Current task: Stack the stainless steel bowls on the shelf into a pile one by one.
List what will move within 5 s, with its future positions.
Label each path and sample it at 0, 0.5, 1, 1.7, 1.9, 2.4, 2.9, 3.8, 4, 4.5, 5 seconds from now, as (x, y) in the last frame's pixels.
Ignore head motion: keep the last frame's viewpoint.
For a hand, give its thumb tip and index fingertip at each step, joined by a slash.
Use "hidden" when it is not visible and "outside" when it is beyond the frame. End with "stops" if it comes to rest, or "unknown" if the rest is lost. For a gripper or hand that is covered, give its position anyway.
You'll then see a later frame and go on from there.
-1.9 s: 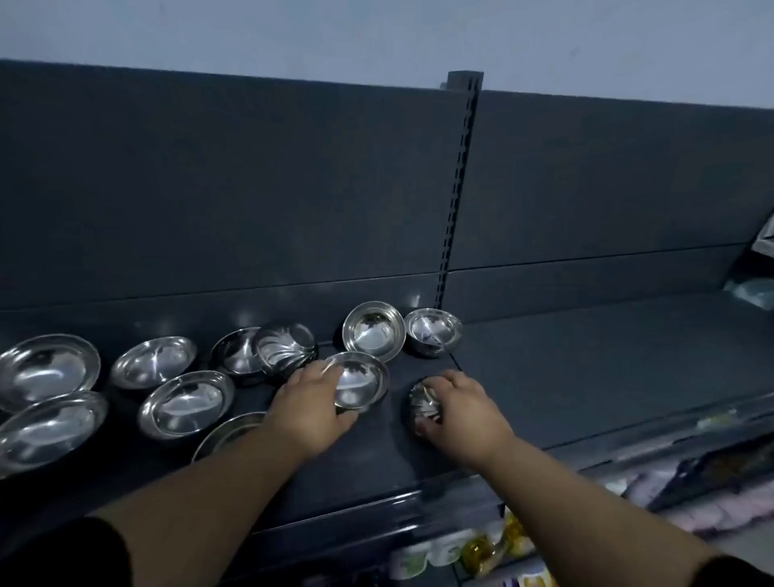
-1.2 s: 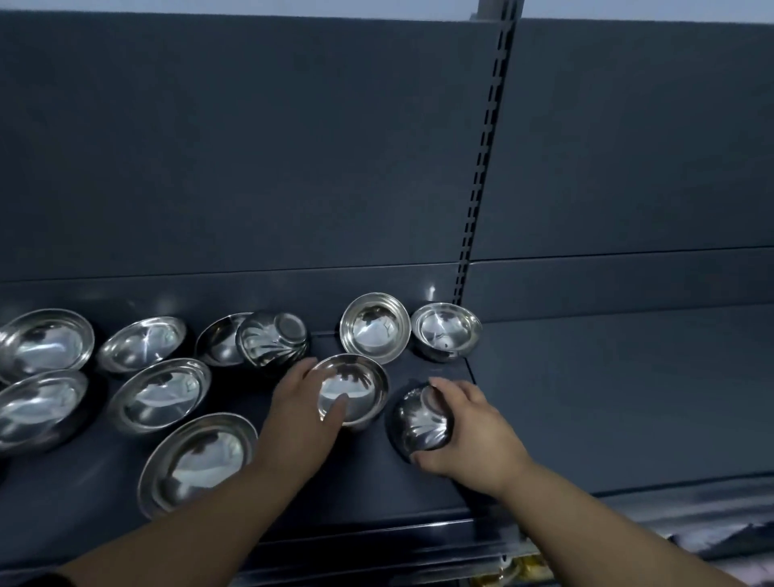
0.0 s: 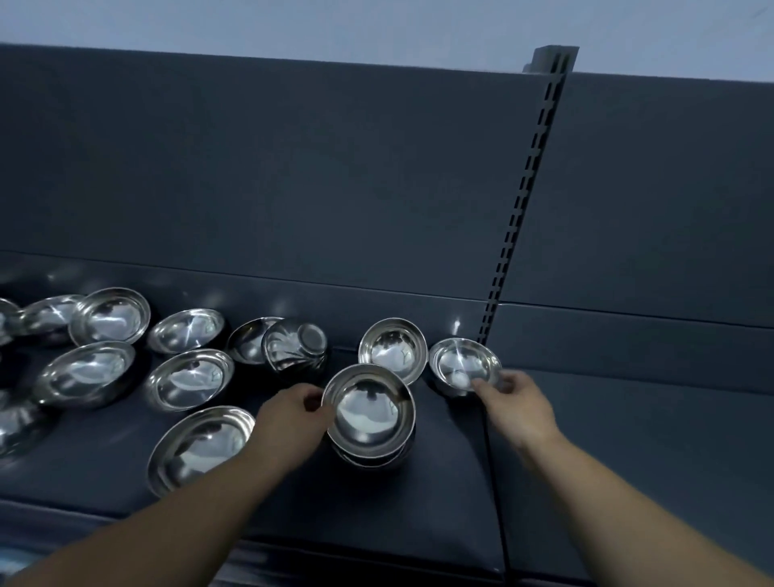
stainless steel bowl: (373, 461) (373, 461) (373, 461) (373, 461) (373, 461) (373, 461) (386, 449) (411, 413) (414, 407) (425, 401) (421, 401)
stainless steel bowl: (368, 411) (372, 413) (373, 440) (373, 440) (373, 440) (373, 440) (387, 432) (411, 402) (415, 395) (426, 392) (422, 392)
stainless steel bowl: (463, 366) (465, 371) (417, 381) (379, 408) (375, 404) (374, 400) (377, 396) (409, 396) (411, 389) (421, 385) (422, 383)
stainless steel bowl: (393, 349) (393, 349) (393, 349) (393, 349) (393, 349) (401, 350) (414, 330) (407, 357) (408, 352) (418, 347) (422, 348)
left hand: (335, 400)/(331, 396) (334, 408)/(330, 404) (343, 406)/(343, 407) (341, 400)/(344, 397) (340, 397)/(346, 391) (356, 405)/(344, 379) (382, 440)/(344, 369) (401, 407)/(366, 347) (402, 396)/(372, 342) (416, 392)/(389, 344) (384, 434)/(345, 379)
right hand: (471, 378)/(488, 378) (483, 397)/(483, 384) (448, 399)/(440, 387) (414, 407)/(412, 409) (418, 381)/(416, 391) (418, 358)/(426, 349) (445, 345)/(439, 335) (443, 351)/(447, 350) (441, 355)/(441, 348) (453, 355)/(451, 329) (427, 439)/(425, 425)

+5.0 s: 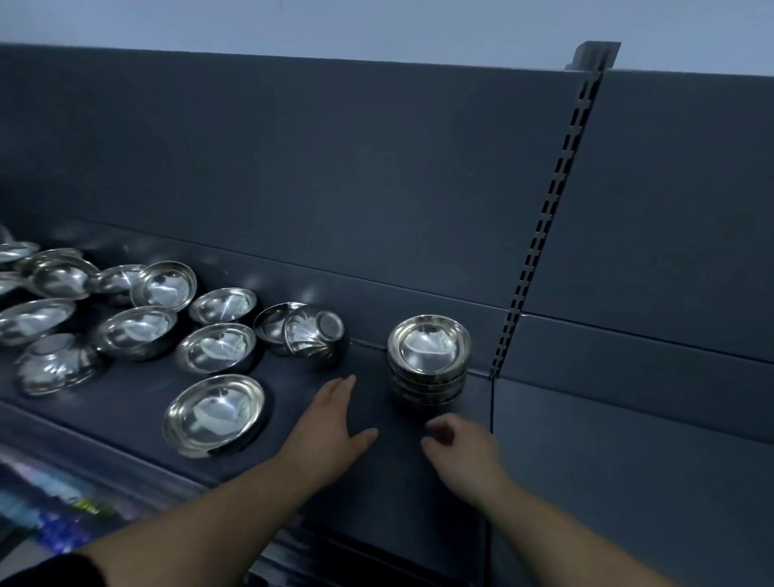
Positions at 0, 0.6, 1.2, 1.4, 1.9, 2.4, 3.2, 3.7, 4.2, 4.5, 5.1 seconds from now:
stainless steel bowl: (214, 414) (214, 414) (207, 414) (215, 416) (239, 417) (230, 434) (251, 418) stops
stainless steel bowl: (216, 349) (216, 349) (210, 350) (214, 351) (250, 360) (259, 393) (235, 372) (253, 376) (289, 400) stops
stainless steel bowl: (314, 332) (314, 332) (314, 332) (314, 332) (314, 332) (314, 332) (300, 335) (322, 332) (333, 311) (338, 321) (321, 297)
stainless steel bowl: (273, 326) (273, 326) (273, 326) (273, 326) (273, 326) (273, 326) (273, 326) (273, 326) (273, 326) (281, 321) (257, 278)
left hand: (378, 426)/(349, 367) (180, 382)/(171, 336) (178, 354)/(181, 346) (188, 352)/(194, 354) (204, 351)/(220, 339) (211, 369)/(223, 362) (188, 348)/(199, 343) (201, 349)/(212, 343) (245, 337)/(254, 342) (263, 321)/(256, 327) (233, 285)/(236, 271)
right hand: (421, 439)/(423, 425) (254, 395)/(277, 379) (247, 394)/(265, 396) (261, 411)/(256, 412) (298, 389)/(287, 398) (279, 397)/(282, 387) (280, 363)/(309, 307) (301, 353)/(324, 315) (325, 320)/(358, 296) (329, 328)/(364, 306) (315, 310)/(347, 281)

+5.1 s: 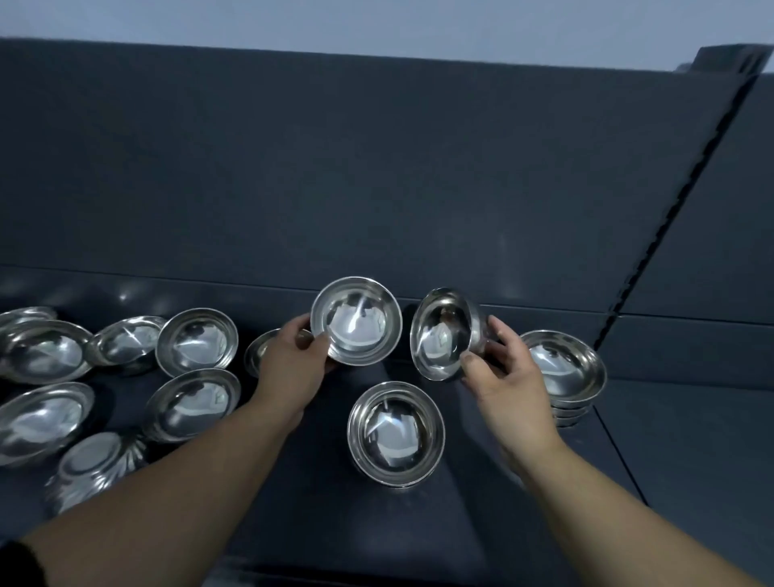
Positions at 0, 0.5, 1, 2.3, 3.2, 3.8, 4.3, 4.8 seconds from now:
stainless steel bowl: (395, 487) (395, 487) (395, 487) (435, 426) (433, 422) (432, 415) stops
stainless steel bowl: (395, 433) (395, 433) (395, 433) (432, 417) (432, 415) (435, 408) stops
stainless steel bowl: (446, 334) (458, 328) (418, 400) (438, 370) stops
stainless steel bowl: (356, 321) (377, 415) (371, 443) (435, 410) (435, 408) (437, 400) stops
stainless steel bowl: (96, 470) (96, 470) (96, 470) (96, 470) (96, 470) (96, 470) (96, 470) (110, 476)
left hand: (327, 333)/(322, 314) (340, 412)/(338, 396) (346, 427)/(350, 416) (411, 393)/(390, 365) (395, 375)/(397, 392) (387, 374)/(385, 407) (288, 451)/(271, 414) (77, 507)/(88, 430)
right hand: (459, 353)/(482, 314) (491, 349)/(496, 320) (462, 405)/(442, 384) (452, 436)/(481, 363) (477, 373)/(470, 366) (481, 415)/(480, 432) (338, 475)/(347, 431) (166, 433)/(202, 388)

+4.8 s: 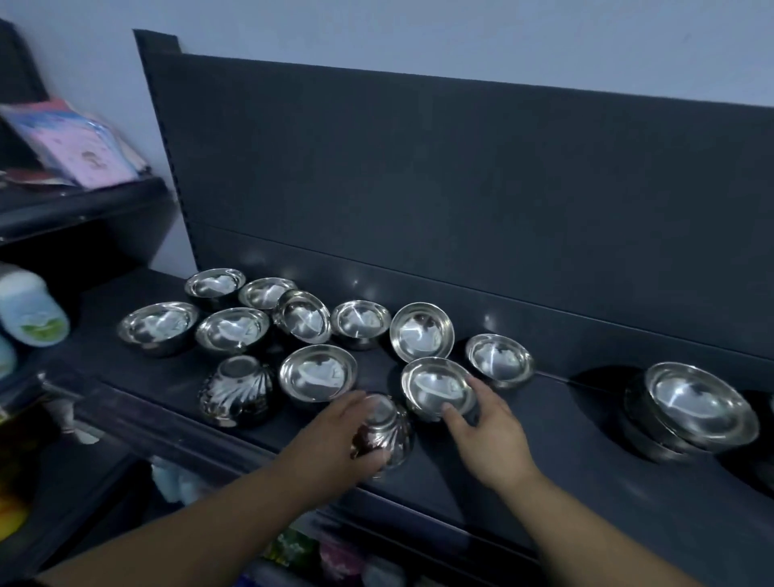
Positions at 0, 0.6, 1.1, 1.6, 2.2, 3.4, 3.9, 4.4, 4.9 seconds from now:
stainless steel bowl: (438, 389) (465, 400) (503, 430) (507, 438) stops
stainless steel bowl: (383, 432) (401, 441) (435, 413) (512, 405) (500, 394) (485, 380) (544, 408) stops
stainless steel bowl: (498, 361) (498, 361) (498, 361) (498, 361) (498, 361) (503, 363) (542, 379) (524, 396) (526, 382)
left hand: (390, 450)/(384, 388) (410, 462)/(409, 395) (454, 442)/(424, 373) (501, 363)/(523, 397) (453, 380)/(466, 382) (432, 384)/(443, 387) (467, 399)/(480, 393) (493, 389)/(485, 377) (430, 359)/(432, 369)
right hand: (444, 407)/(461, 375) (473, 419)/(482, 421) (518, 434)/(543, 411) (528, 399)/(526, 375) (536, 407)/(544, 398) (522, 382)/(521, 378) (577, 394)/(562, 387) (558, 401)/(554, 390) (545, 395)/(560, 370)

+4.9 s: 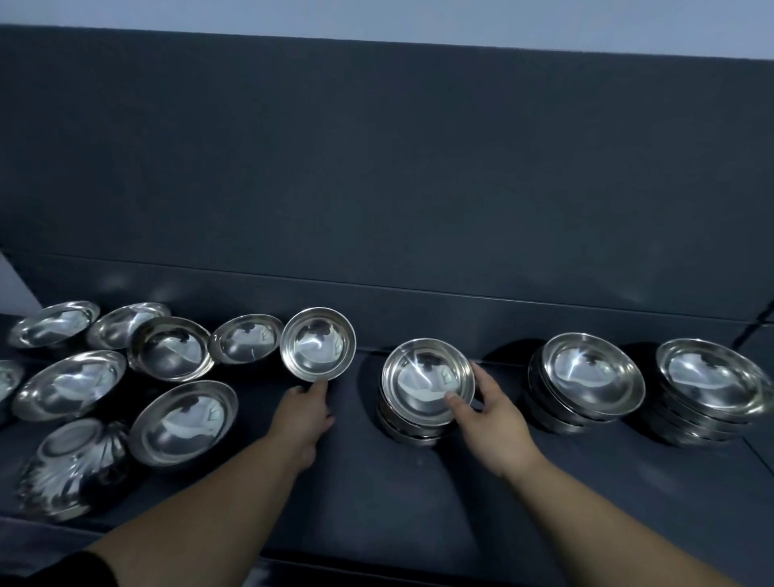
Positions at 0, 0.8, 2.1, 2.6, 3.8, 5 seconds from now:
stainless steel bowl: (415, 438) (415, 438) (459, 428) (473, 421) stops
stainless steel bowl: (418, 428) (418, 428) (468, 423) (475, 414) stops
stainless steel bowl: (427, 382) (427, 382) (462, 413) (477, 407) stops
stainless steel bowl: (318, 344) (364, 323) (460, 367) (482, 366) stops
stainless steel bowl: (184, 424) (184, 424) (184, 424) (184, 424) (192, 424) (265, 425)
stainless steel bowl: (75, 468) (75, 468) (75, 468) (75, 468) (102, 456) (244, 385)
left hand: (326, 374)/(331, 384) (338, 351)/(341, 350) (435, 382)/(435, 361) (436, 439)/(400, 398) (109, 490)/(113, 403) (236, 343)/(278, 376)
right hand: (446, 394)/(463, 361) (467, 392)/(478, 375) (487, 437)/(503, 372) (485, 467)/(485, 440) (227, 430)/(254, 402) (302, 363)/(293, 349)

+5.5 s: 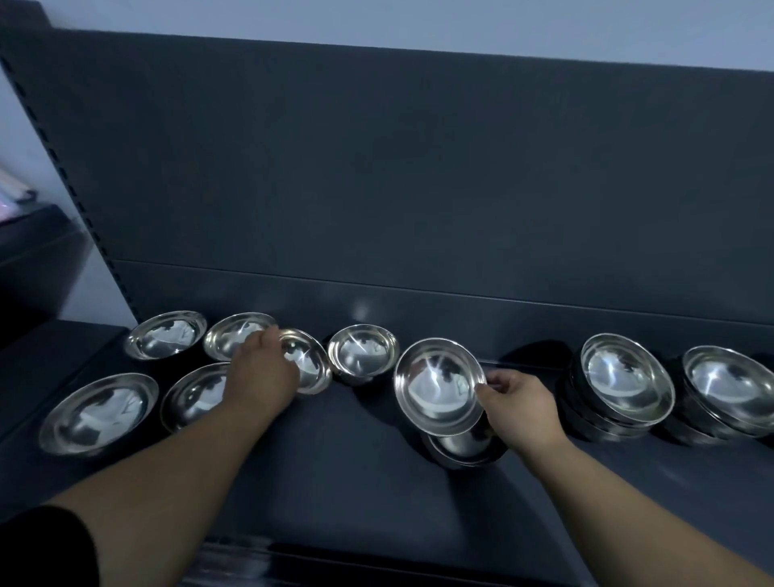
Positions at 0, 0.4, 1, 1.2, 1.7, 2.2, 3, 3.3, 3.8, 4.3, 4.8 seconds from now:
stainless steel bowl: (464, 449) (464, 449) (464, 449) (464, 449) (464, 449) (464, 449) (464, 449) (464, 449) (464, 425) (489, 418) (485, 417)
stainless steel bowl: (440, 386) (464, 401) (461, 409) (467, 419) (467, 419) (467, 419) (467, 419) (467, 419) (466, 417) (491, 409) (485, 407)
stainless steel bowl: (302, 362) (302, 364) (349, 357) (415, 377) (488, 375) (471, 369) (489, 379) (489, 379) (485, 405) (500, 400) (487, 397)
stainless steel bowl: (363, 352) (363, 352) (363, 352) (363, 352) (363, 352) (369, 352) (380, 328) (442, 366) (451, 372) (478, 360) (485, 362)
left hand: (288, 366)/(274, 333) (268, 363)/(271, 330) (311, 354)/(302, 331) (380, 360)/(369, 344) (424, 368)/(420, 356) (369, 364)/(372, 375) (356, 347)/(354, 336) (403, 359)/(405, 350) (416, 370)/(428, 375) (446, 366)/(444, 359) (364, 439)/(334, 402)
right hand: (479, 381)/(469, 385) (506, 398)/(498, 398) (496, 392)/(496, 408) (507, 375)/(502, 402) (505, 368)/(501, 380) (488, 370)/(486, 382) (490, 363)/(481, 383) (503, 370)/(488, 386) (500, 377)/(487, 375) (499, 430)/(513, 402) (430, 483)/(430, 434)

